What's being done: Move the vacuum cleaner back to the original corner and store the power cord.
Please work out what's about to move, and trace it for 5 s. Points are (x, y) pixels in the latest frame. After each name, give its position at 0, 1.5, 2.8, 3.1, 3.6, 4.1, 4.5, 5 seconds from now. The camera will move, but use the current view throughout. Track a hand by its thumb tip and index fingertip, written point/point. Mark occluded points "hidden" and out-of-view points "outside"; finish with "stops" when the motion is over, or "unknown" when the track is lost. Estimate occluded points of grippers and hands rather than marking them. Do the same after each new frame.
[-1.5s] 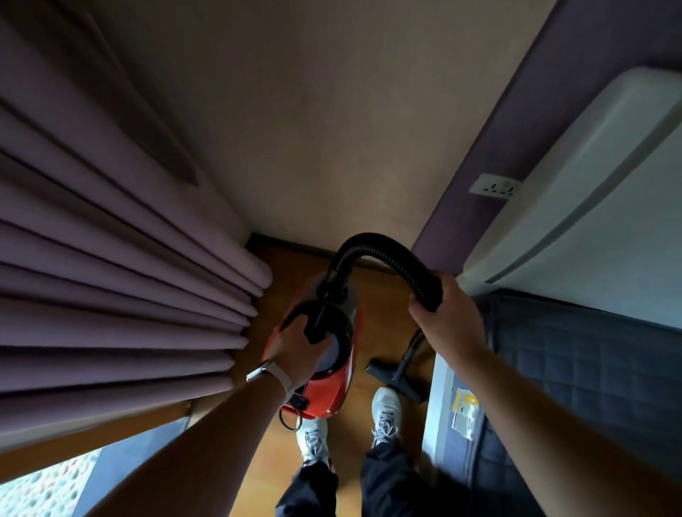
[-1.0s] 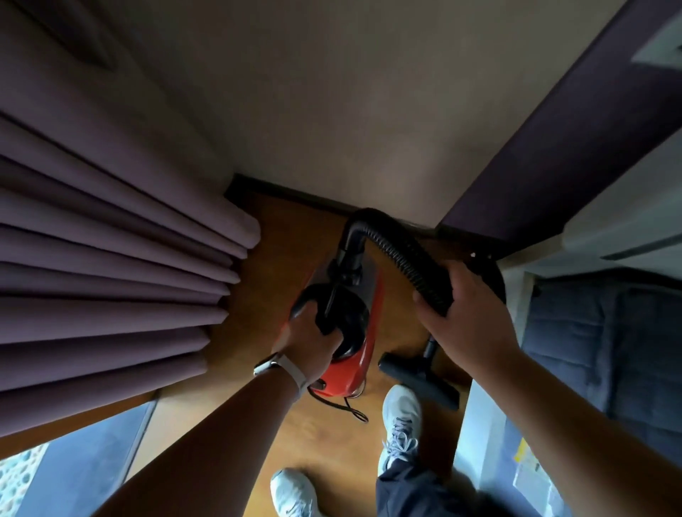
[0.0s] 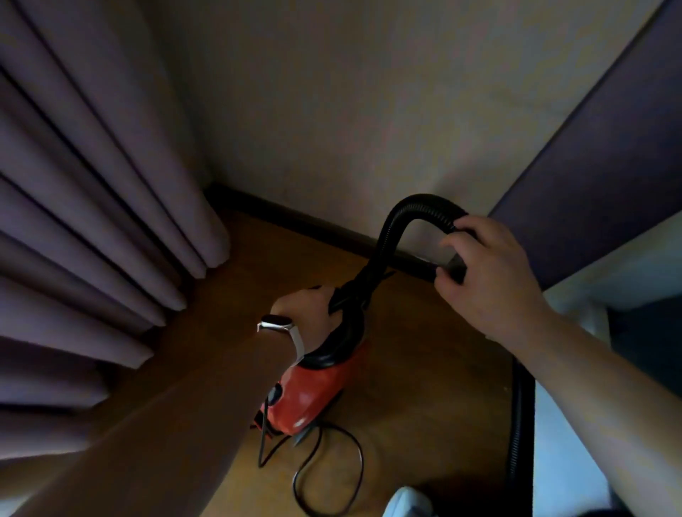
red and black vacuum cleaner: (318, 368) (272, 384) (263, 360) (255, 366) (251, 364) (226, 400) (218, 404) (241, 349)
black power cord: (318, 453) (195, 500) (232, 512) outside outside outside outside outside
black ribbed vacuum hose: (432, 208) (330, 384) stops
left hand: (342, 305)/(335, 295) (141, 421)/(131, 398) (181, 425)/(175, 437) (192, 432)/(187, 448) (182, 418)/(188, 420) (129, 381)/(131, 380) (110, 379)/(129, 385) (149, 408)/(154, 430)
right hand: (440, 272)/(444, 247) (276, 386)/(289, 359) (271, 348)/(303, 323) (267, 350)/(294, 325) (266, 353)/(296, 329) (251, 390)/(288, 361) (242, 383)/(277, 352) (245, 320)/(289, 305)

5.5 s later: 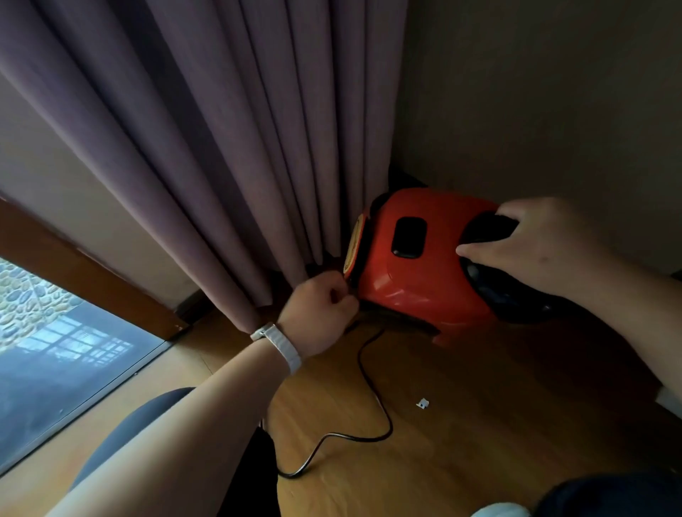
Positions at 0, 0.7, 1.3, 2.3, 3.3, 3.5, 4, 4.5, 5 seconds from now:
red and black vacuum cleaner: (442, 262) (441, 282) (460, 255) (419, 307) (462, 264) (447, 284) (423, 324) (463, 254) (472, 290)
black power cord: (357, 410) (329, 419) (346, 398) (324, 435) (334, 405) (333, 400) (298, 357) (320, 353) (296, 397)
left hand: (351, 294)/(344, 300) (332, 273)/(345, 266) (366, 293)/(363, 305) (328, 277)/(330, 280) (378, 327)/(373, 324) (392, 332)/(388, 330) (336, 312)/(320, 300) (341, 280)/(338, 307) (380, 325)/(374, 326)
right hand: (457, 249)/(490, 245) (474, 278)/(492, 260) (474, 245)/(506, 236) (450, 309)/(484, 292) (473, 253)/(509, 246) (459, 278)/(492, 268) (445, 334)/(503, 303) (491, 242)/(523, 235) (481, 263)/(512, 257)

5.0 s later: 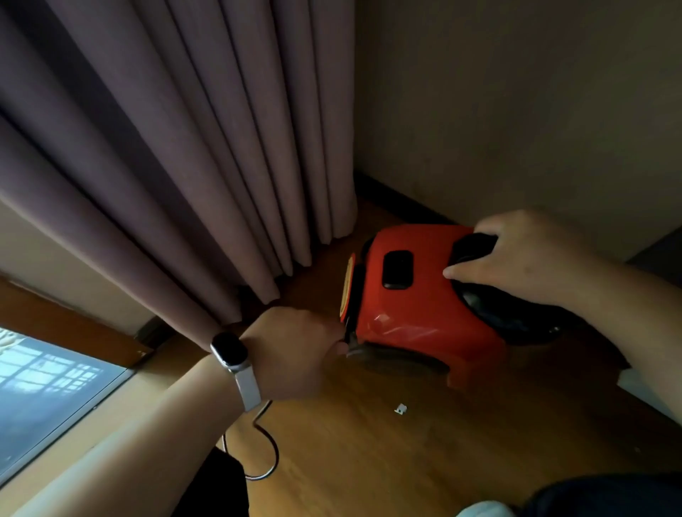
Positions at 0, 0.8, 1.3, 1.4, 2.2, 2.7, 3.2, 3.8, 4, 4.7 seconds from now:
red and black vacuum cleaner: (435, 298) (392, 337) (418, 278) (418, 264) (400, 313) (407, 300) (430, 264) (418, 283) (406, 315) (410, 254)
black power cord: (262, 426) (242, 384) (260, 373) (278, 381) (318, 342) (318, 324) (339, 279) (336, 276) (326, 346) (305, 283)
left hand: (347, 340)/(343, 341) (316, 315)/(307, 311) (301, 301)/(307, 322) (310, 306)/(309, 323) (328, 336)/(307, 318) (291, 298)/(290, 311) (326, 296)/(320, 305) (351, 310)/(337, 309) (338, 322)/(333, 310) (293, 293)/(303, 295)
right hand: (441, 271)/(472, 263) (415, 336)/(466, 309) (441, 266)/(472, 254) (440, 248)/(477, 244) (423, 316)/(464, 298) (442, 296)/(466, 271) (445, 243)/(478, 240) (425, 270)/(464, 262) (426, 313)/(472, 296) (436, 232)/(473, 232)

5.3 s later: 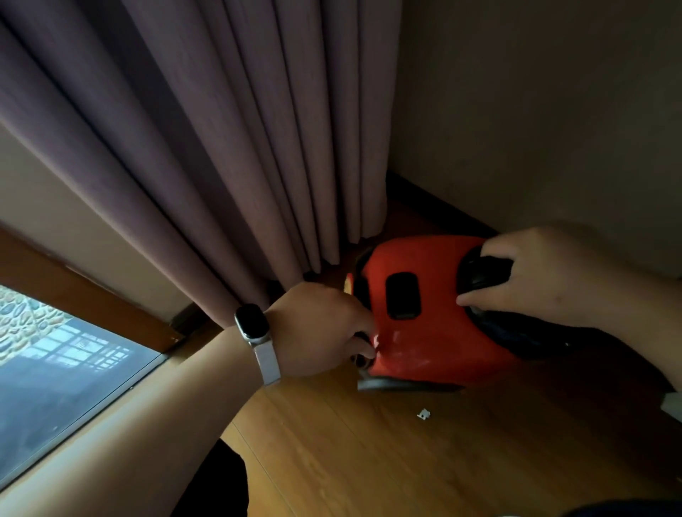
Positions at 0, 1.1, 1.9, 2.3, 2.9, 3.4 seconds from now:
red and black vacuum cleaner: (442, 309) (466, 301) (463, 366) (464, 370) (462, 377) (468, 380)
black power cord: (362, 341) (377, 312) (405, 401) (404, 409) (406, 410) (405, 402)
left hand: (386, 342)/(378, 335) (368, 312)/(379, 303) (402, 428)/(415, 427) (407, 428)/(405, 434) (401, 432)/(405, 435) (388, 414)/(391, 390)
right hand: (452, 301)/(490, 289) (484, 294)/(513, 291) (466, 376)/(497, 370) (474, 386)/(506, 380) (470, 385)/(494, 374) (491, 393)/(489, 358)

